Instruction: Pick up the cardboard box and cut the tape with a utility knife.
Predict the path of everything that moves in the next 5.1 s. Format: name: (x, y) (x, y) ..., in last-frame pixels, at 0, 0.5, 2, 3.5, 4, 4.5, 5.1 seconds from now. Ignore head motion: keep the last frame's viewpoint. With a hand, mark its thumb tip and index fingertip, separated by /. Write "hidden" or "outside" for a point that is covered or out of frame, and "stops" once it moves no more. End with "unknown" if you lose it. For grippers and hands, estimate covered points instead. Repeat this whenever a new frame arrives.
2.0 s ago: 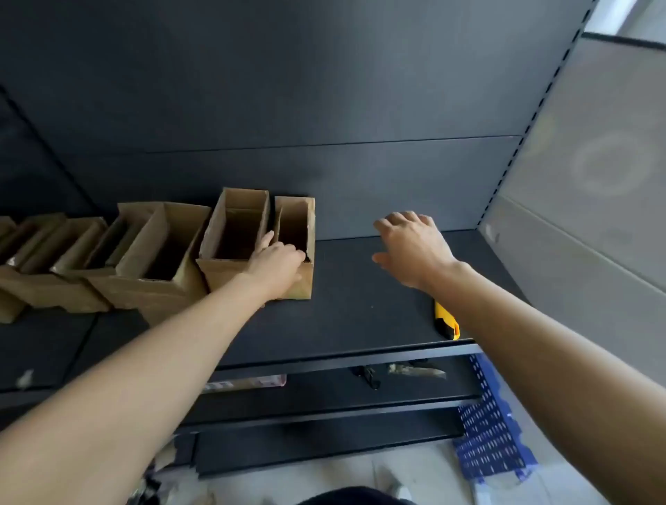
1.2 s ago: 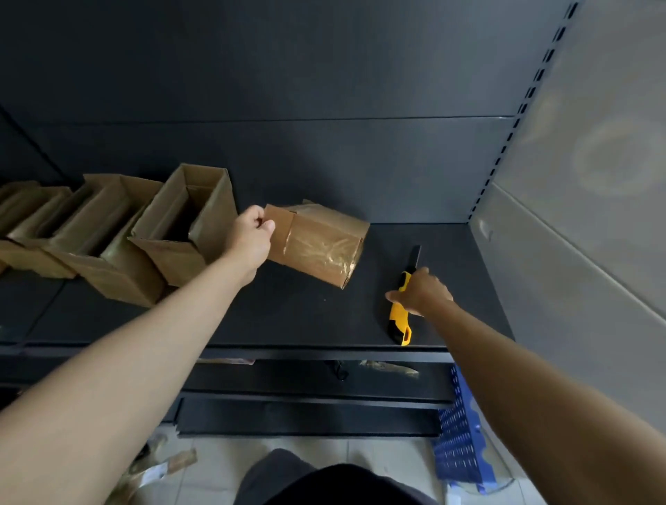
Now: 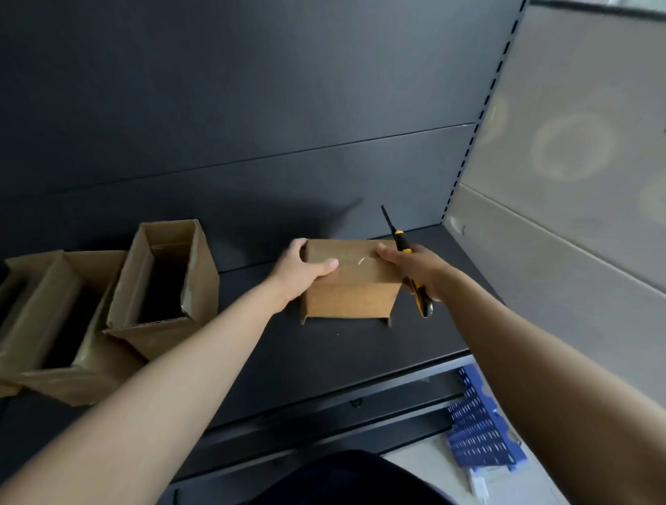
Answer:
small cardboard box: (350, 279) (352, 283) (373, 290) (377, 289) (374, 300) (384, 289) (382, 288)
yellow and black utility knife: (410, 266) (375, 233) (452, 219) (468, 273) (445, 279) (485, 225) (481, 215)
left hand: (338, 256)/(314, 241) (338, 294)/(313, 234) (355, 303)/(340, 249) (329, 266)/(350, 230) (378, 273)/(365, 244) (380, 307)/(357, 241) (371, 312)/(360, 247)
right hand: (376, 245)/(392, 262) (373, 234)/(371, 235) (400, 254)/(402, 254) (435, 245)/(428, 247) (410, 249)/(407, 258) (409, 248)/(401, 251) (420, 245)/(411, 245)

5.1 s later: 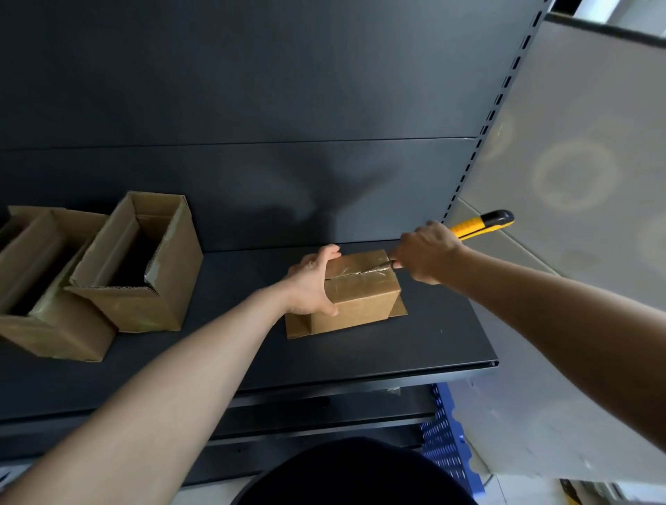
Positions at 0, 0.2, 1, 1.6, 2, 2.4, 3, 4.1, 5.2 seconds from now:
small cardboard box: (352, 292) (353, 293) (340, 280) (341, 282) (343, 282) (345, 284) (339, 283) (338, 286) (335, 290)
yellow and black utility knife: (460, 231) (487, 238) (417, 288) (409, 291) (399, 288) (408, 295) (438, 305) (436, 310) (445, 292)
left hand: (336, 314)/(338, 247) (332, 312)/(341, 248) (306, 275)/(336, 255) (335, 283)/(339, 260) (342, 282)/(340, 262) (343, 287)/(342, 265) (348, 292)/(348, 236) (347, 297)/(346, 242) (351, 280)/(349, 246)
right hand: (397, 254)/(390, 253) (426, 253)/(413, 252) (377, 252)/(383, 258) (368, 257)/(372, 261) (366, 259)/(367, 259) (373, 249)/(375, 264) (401, 269)/(409, 290) (402, 274)/(408, 293) (409, 269)/(427, 290)

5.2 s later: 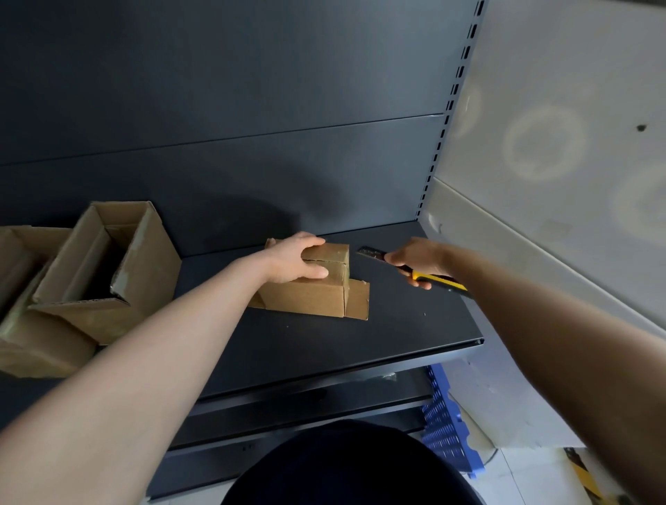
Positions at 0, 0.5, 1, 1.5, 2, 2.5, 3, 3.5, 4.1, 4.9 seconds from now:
small cardboard box: (312, 283) (316, 286) (315, 284) (309, 281) (306, 282) (309, 281) (309, 280) (316, 274) (322, 277) (295, 281)
yellow and black utility knife: (421, 275) (385, 286) (380, 282) (374, 268) (349, 249) (381, 277) (381, 280) (403, 281) (389, 282) (414, 262)
left hand: (326, 271)/(324, 237) (320, 276)/(316, 256) (314, 288)/(314, 257) (300, 268)/(268, 236) (290, 261)/(272, 237) (313, 264)/(316, 252) (315, 282)/(321, 252) (316, 287)/(330, 260) (315, 272)/(319, 267) (300, 267)/(296, 261)
right hand: (385, 255)/(404, 274) (332, 263)/(351, 269) (334, 263)/(347, 266) (328, 268)/(352, 263) (329, 262)/(354, 264) (331, 258)/(351, 266) (330, 253)/(350, 269) (370, 258)/(389, 276) (346, 278)/(373, 283) (373, 242)/(399, 263)

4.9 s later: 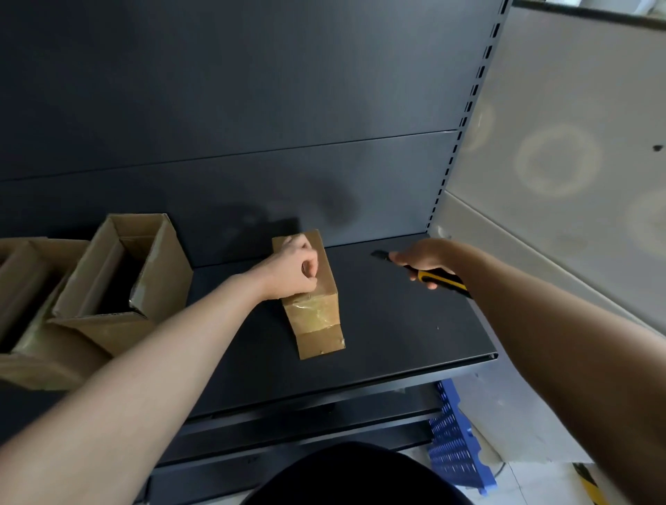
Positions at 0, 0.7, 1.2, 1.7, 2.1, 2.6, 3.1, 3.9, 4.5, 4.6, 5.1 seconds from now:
small cardboard box: (310, 295) (334, 322) (341, 321) (345, 310) (334, 287) (340, 296) (335, 302) (332, 294) stops
yellow and black utility knife: (429, 276) (392, 296) (402, 298) (409, 296) (403, 289) (402, 298) (424, 291) (424, 289) (438, 295) (437, 296) (418, 304)
left hand: (315, 280)/(312, 274) (329, 304)/(322, 275) (339, 308)/(322, 296) (336, 295)/(320, 281) (308, 301)/(327, 264) (321, 298)/(327, 273) (345, 294)/(339, 280) (331, 286)/(327, 279) (333, 274)/(339, 254) (335, 275)/(340, 253) (332, 276)/(344, 250)
right hand: (388, 256)/(414, 277) (341, 281)/(357, 286) (354, 267)/(369, 281) (361, 252)/(374, 273) (350, 250)/(364, 266) (353, 263)/(364, 273) (390, 263)/(402, 284) (376, 288)/(401, 299) (390, 265)/(414, 293) (387, 274)/(412, 295) (373, 294)/(399, 308)

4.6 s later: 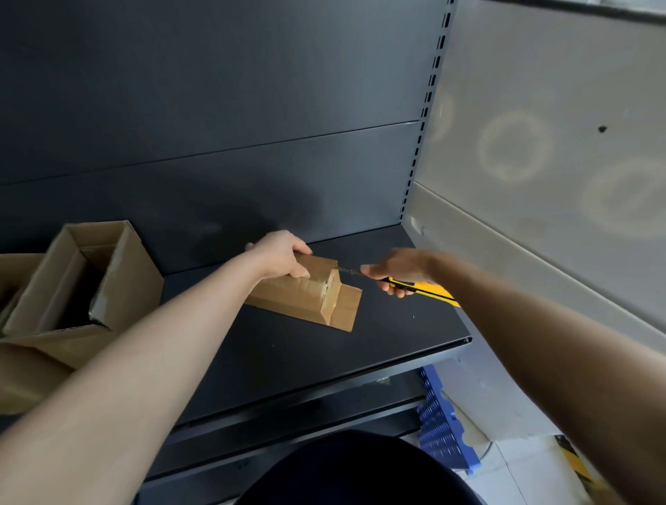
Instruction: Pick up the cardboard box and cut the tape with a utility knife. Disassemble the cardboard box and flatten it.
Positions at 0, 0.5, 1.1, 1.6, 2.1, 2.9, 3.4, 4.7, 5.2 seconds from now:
small cardboard box: (304, 291) (302, 291) (296, 292) (292, 291) (297, 297) (297, 306) (298, 291) (300, 265) (276, 268)
yellow and black utility knife: (408, 285) (390, 295) (384, 310) (383, 313) (383, 306) (411, 297) (405, 310) (389, 317) (389, 317)
left hand: (307, 272)/(311, 250) (304, 273)/(315, 246) (305, 269)/(313, 244) (303, 266)/(308, 244) (309, 269)/(312, 248) (288, 261)/(292, 264) (289, 242)/(278, 233) (281, 278)/(267, 277) (254, 269)/(226, 246)
right hand: (358, 267)/(384, 286) (345, 288)/(373, 300) (327, 287)/(344, 301) (334, 277)/(353, 303) (341, 274)/(355, 297) (375, 267)/(387, 288) (373, 275)/(393, 281) (315, 258)/(325, 256) (323, 272)/(295, 243)

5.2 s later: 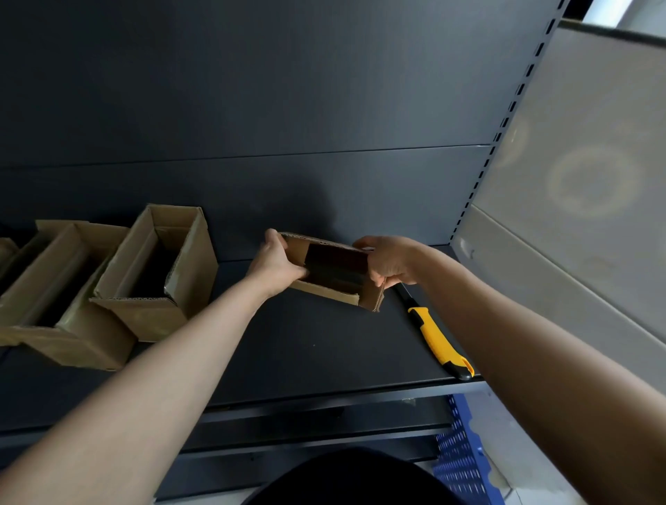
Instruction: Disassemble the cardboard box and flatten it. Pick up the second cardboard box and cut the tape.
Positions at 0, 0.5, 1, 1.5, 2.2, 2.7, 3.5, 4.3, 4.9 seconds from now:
small cardboard box: (331, 271) (331, 268) (348, 259) (364, 272) (368, 276) (471, 269) (428, 291) (422, 284) (422, 284)
yellow and black utility knife: (434, 335) (434, 335) (434, 335) (434, 335) (434, 335) (440, 336) (358, 338) (287, 273) (335, 253)
larger cardboard box: (158, 272) (158, 272) (158, 272) (158, 272) (158, 272) (158, 272) (158, 272) (157, 270) (243, 278)
left hand: (310, 268)/(287, 243) (285, 233)/(290, 235) (309, 211)/(320, 223) (333, 223)/(337, 236) (317, 262)/(303, 255) (417, 312)/(427, 312) (341, 325)/(360, 329) (203, 259)/(174, 228) (187, 259)/(186, 263)
right hand: (378, 282)/(351, 249) (356, 245)/(372, 267) (369, 239)/(382, 253) (393, 231)/(389, 261) (416, 267)/(424, 263) (533, 273)/(537, 268) (473, 298)/(484, 292) (291, 294)/(284, 278) (328, 261)/(320, 256)

